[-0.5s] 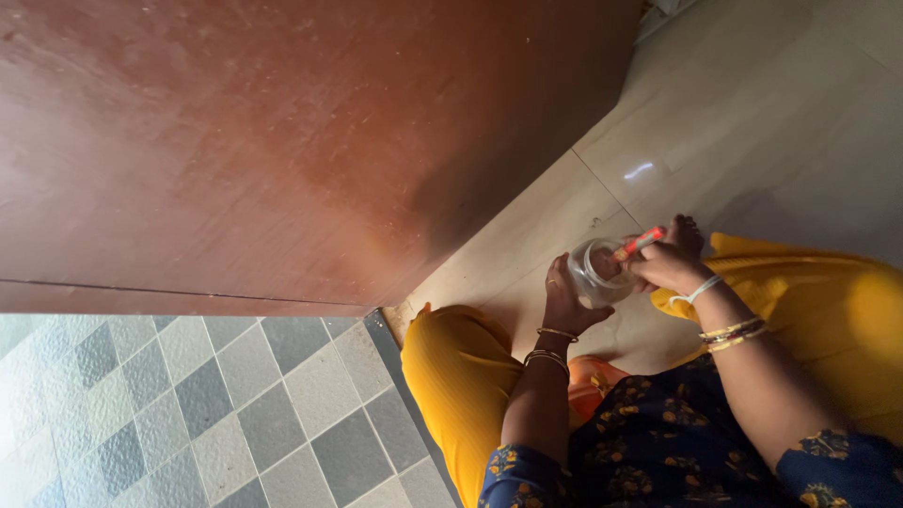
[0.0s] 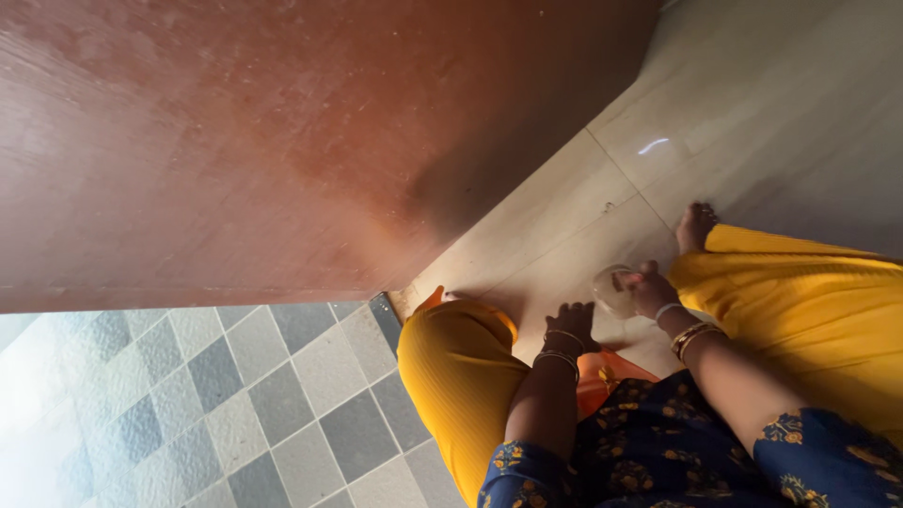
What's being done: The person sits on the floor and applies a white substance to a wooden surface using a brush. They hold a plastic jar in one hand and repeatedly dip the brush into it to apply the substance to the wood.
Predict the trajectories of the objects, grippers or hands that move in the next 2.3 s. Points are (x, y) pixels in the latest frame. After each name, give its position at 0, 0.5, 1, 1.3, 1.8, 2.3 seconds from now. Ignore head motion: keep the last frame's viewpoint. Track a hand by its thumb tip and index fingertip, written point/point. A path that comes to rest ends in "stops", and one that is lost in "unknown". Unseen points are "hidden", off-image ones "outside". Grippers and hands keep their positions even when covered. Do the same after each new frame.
clear plastic jar: (615, 291) (617, 281) (636, 339) (655, 395) stops
red-handled brush: (631, 279) (631, 275) (648, 345) (670, 435) stops
left hand: (604, 352)/(592, 305) (601, 348)/(589, 312) (554, 292)/(529, 249) (479, 224)/(454, 195) (468, 228)/(422, 192) (487, 473)/(403, 455)
right hand: (631, 293)/(639, 277) (623, 283)/(640, 274) (544, 267)/(544, 250) (478, 216)/(466, 181) (467, 199)/(463, 141) (692, 304)/(833, 266)

